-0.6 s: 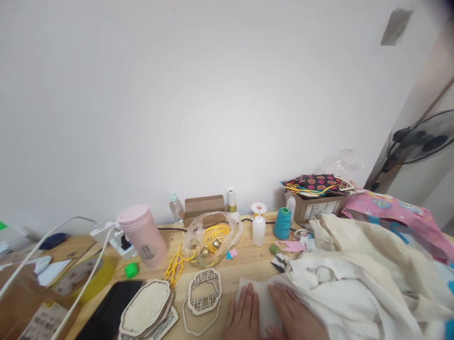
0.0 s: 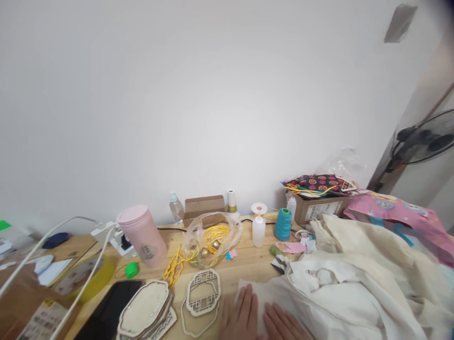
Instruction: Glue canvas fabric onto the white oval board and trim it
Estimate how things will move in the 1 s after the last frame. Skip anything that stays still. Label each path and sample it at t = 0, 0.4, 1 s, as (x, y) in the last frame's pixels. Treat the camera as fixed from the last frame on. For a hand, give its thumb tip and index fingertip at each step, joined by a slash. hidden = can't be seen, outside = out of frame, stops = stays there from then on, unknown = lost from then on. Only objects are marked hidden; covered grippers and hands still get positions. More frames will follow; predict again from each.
left hand: (259, 319)/(254, 296) (246, 320)/(241, 294) outside/(249, 323)

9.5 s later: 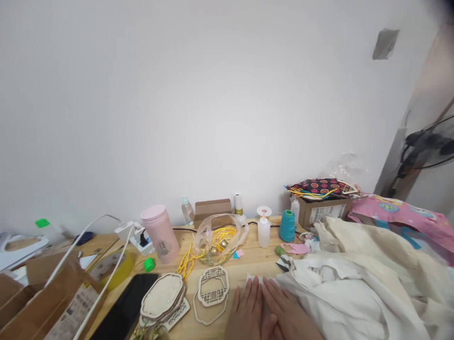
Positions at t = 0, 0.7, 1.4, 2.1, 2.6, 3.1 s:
white canvas fabric: (344, 293) (344, 293) (363, 278) (349, 265) (338, 260) (351, 255)
left hand: (278, 317)/(266, 286) (271, 317)/(262, 286) (319, 307)/(306, 290) unknown
right hand: (283, 318)/(263, 290) (280, 316)/(265, 297) (305, 264)/(301, 269) (286, 271)/(287, 260) (286, 262)/(282, 259) (301, 230)/(296, 235)

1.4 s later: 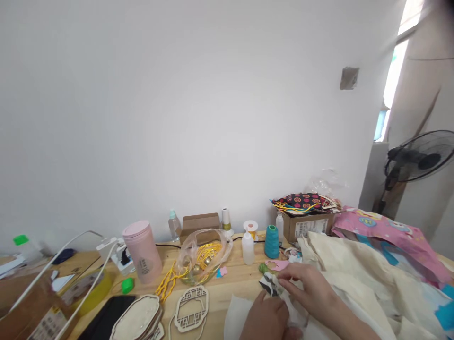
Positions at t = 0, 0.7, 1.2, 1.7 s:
white canvas fabric: (340, 297) (329, 284) (319, 278) (325, 273)
right hand: (282, 283)/(279, 289) (267, 291)/(270, 279) (268, 282)/(265, 278) (278, 248)/(274, 253)

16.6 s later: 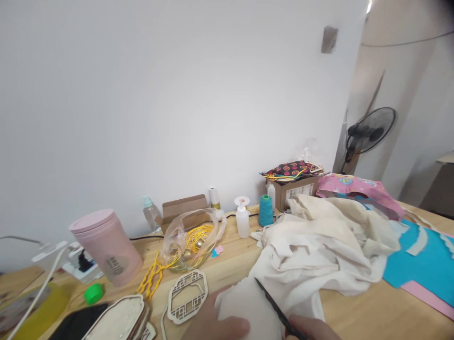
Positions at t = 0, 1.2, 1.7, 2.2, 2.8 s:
white canvas fabric: (316, 257) (320, 255) (311, 225) (331, 238) (331, 238)
canvas-covered white oval board: (248, 312) hidden hidden (215, 275) (236, 265)
large black scissors: hidden (301, 287) (314, 240) (292, 242) (262, 245)

